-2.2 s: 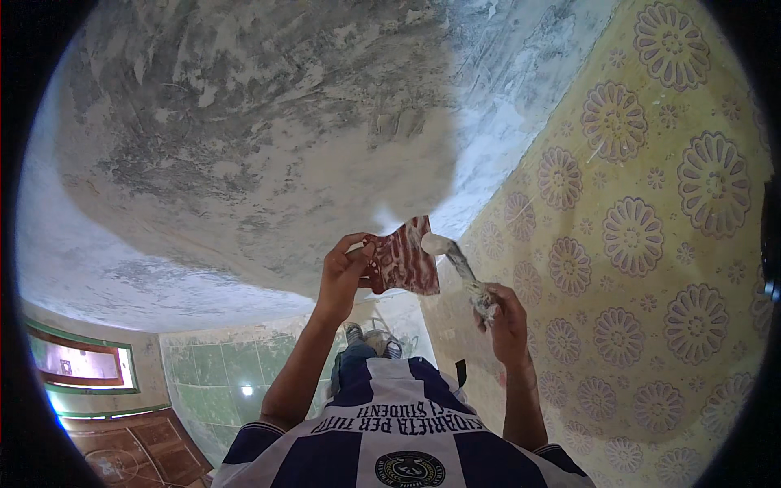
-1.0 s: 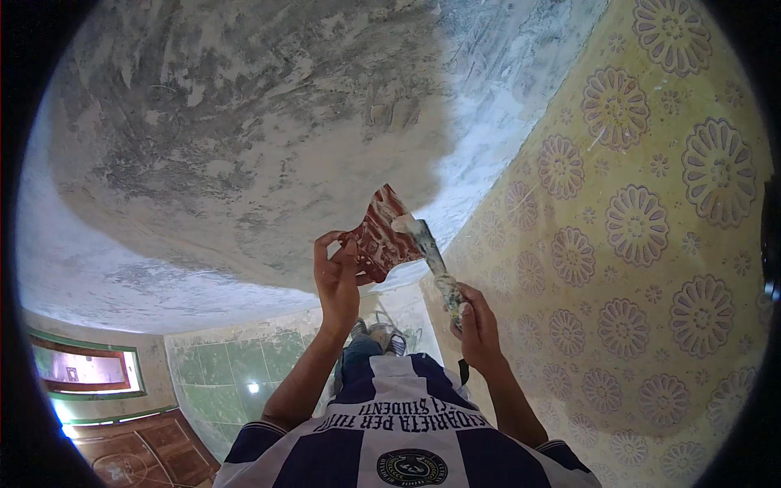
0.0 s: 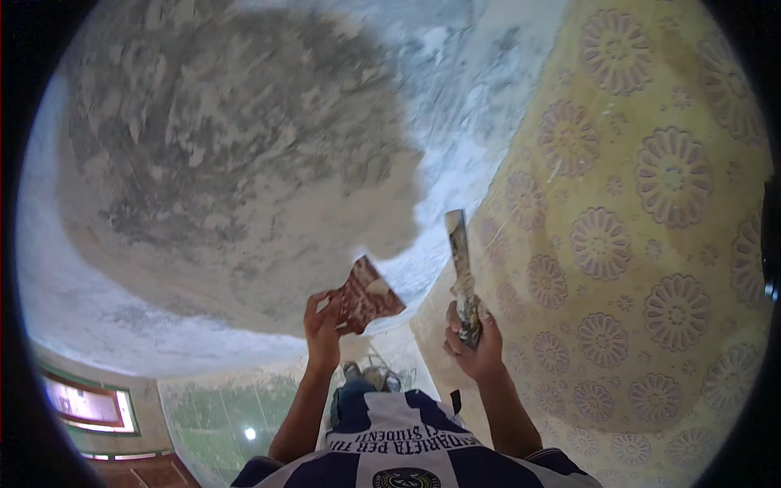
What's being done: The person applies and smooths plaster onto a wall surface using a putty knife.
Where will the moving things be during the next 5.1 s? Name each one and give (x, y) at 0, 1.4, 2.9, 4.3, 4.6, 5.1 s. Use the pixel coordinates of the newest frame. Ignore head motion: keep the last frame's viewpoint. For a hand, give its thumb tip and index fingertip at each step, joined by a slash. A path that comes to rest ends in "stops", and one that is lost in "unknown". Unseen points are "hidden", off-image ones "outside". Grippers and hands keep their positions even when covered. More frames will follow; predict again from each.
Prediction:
red and white plastic scraper: (367, 295) (352, 283) (366, 282) stops
narrow metal putty knife: (464, 279) (541, 71) (514, 104) (549, 83) (531, 92) (527, 38)
left hand: (335, 300)/(333, 294) (321, 279)/(331, 278) (335, 278)/(343, 281) stops
right hand: (484, 303)/(455, 297) (521, 114)/(553, 79) (502, 143)/(534, 110) (529, 121)/(559, 92) (516, 130)/(544, 101) (503, 90)/(541, 54)

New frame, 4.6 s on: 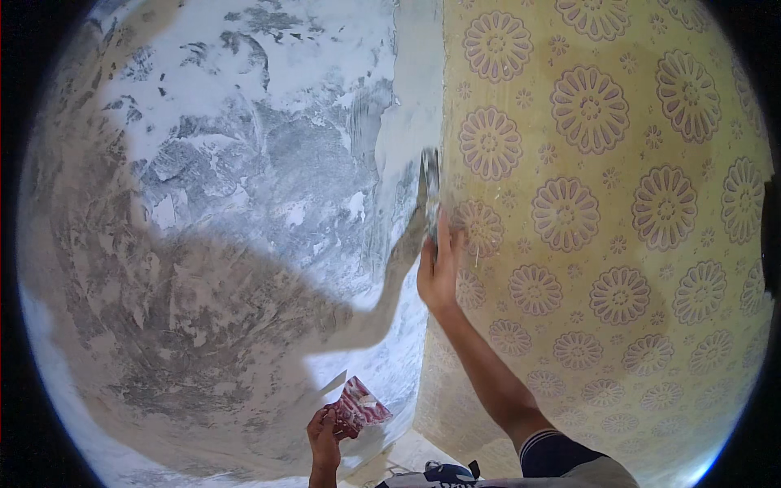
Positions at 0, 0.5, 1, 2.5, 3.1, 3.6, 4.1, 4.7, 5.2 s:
narrow metal putty knife: (434, 205) (418, 165) (423, 160) (433, 224) (425, 218) (411, 222) (417, 191) (421, 197) (421, 175)
right hand: (433, 240)/(446, 208) (413, 215)/(432, 175) (417, 210)/(437, 170) (427, 259)/(441, 225) (420, 257)/(434, 222) (411, 261)/(426, 226) (413, 235)/(430, 198) (419, 238)/(433, 203) (420, 219)/(435, 184)

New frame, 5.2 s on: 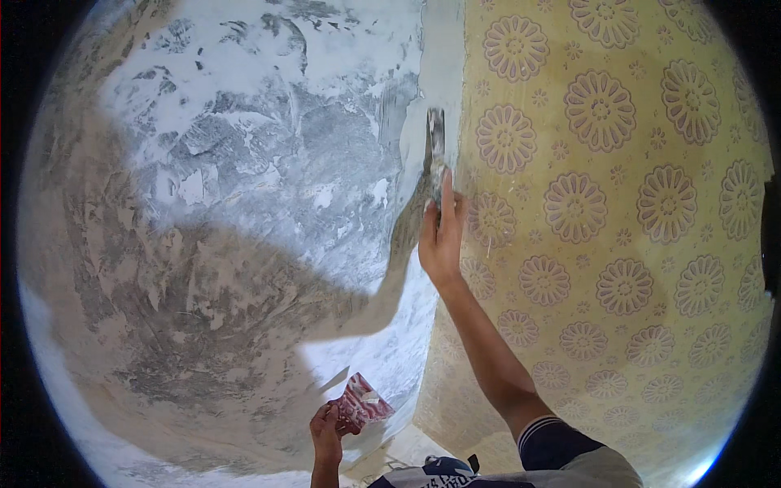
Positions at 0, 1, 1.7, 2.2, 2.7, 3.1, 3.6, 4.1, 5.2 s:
red and white plastic scraper: (361, 403) (360, 403) (389, 384) (366, 366) (370, 362) (369, 363) (372, 380) (363, 390) (368, 384)
narrow metal putty knife: (437, 166) (441, 156) (429, 373) (462, 369) (423, 385) (410, 395) (460, 317) (469, 172) (448, 158)
left hand: (333, 407)/(341, 406) (334, 409)/(342, 408) (358, 372)/(369, 367) (331, 371)/(339, 364) (345, 375)/(343, 368) (353, 378)/(350, 371) (343, 385)/(347, 380) (335, 396)/(338, 393) (340, 389)/(344, 388)
right hand: (435, 209)/(450, 175) (436, 202)/(451, 167) (441, 362)/(435, 369) (472, 377)/(455, 387) (440, 402)/(436, 394) (423, 408)/(421, 401) (480, 332)/(450, 329) (473, 203)/(471, 179) (449, 190)/(463, 158)

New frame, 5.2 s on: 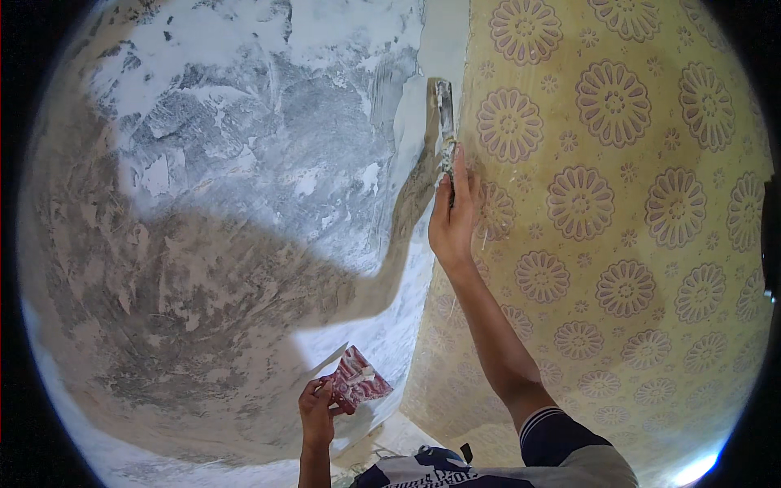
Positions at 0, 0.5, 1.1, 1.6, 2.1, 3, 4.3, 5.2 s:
narrow metal putty knife: (448, 144) (440, 169) (438, 158) (448, 127) (455, 139) (436, 180) (446, 201) (461, 115)
right hand: (447, 179)/(463, 145) (442, 206)/(456, 170) (439, 198)/(452, 163) (447, 168)/(463, 131) (452, 178)/(467, 145) (440, 213)/(453, 180) (445, 231)/(458, 199) (464, 151)/(476, 120)

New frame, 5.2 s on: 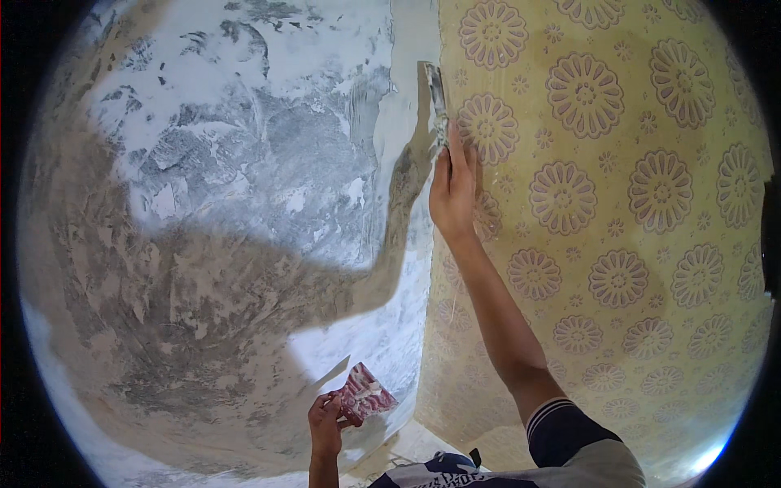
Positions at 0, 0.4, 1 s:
narrow metal putty knife: (441, 124) (436, 189) (435, 197)
right hand: (446, 159)/(456, 128) (436, 219)/(448, 187) (432, 230)/(445, 196)

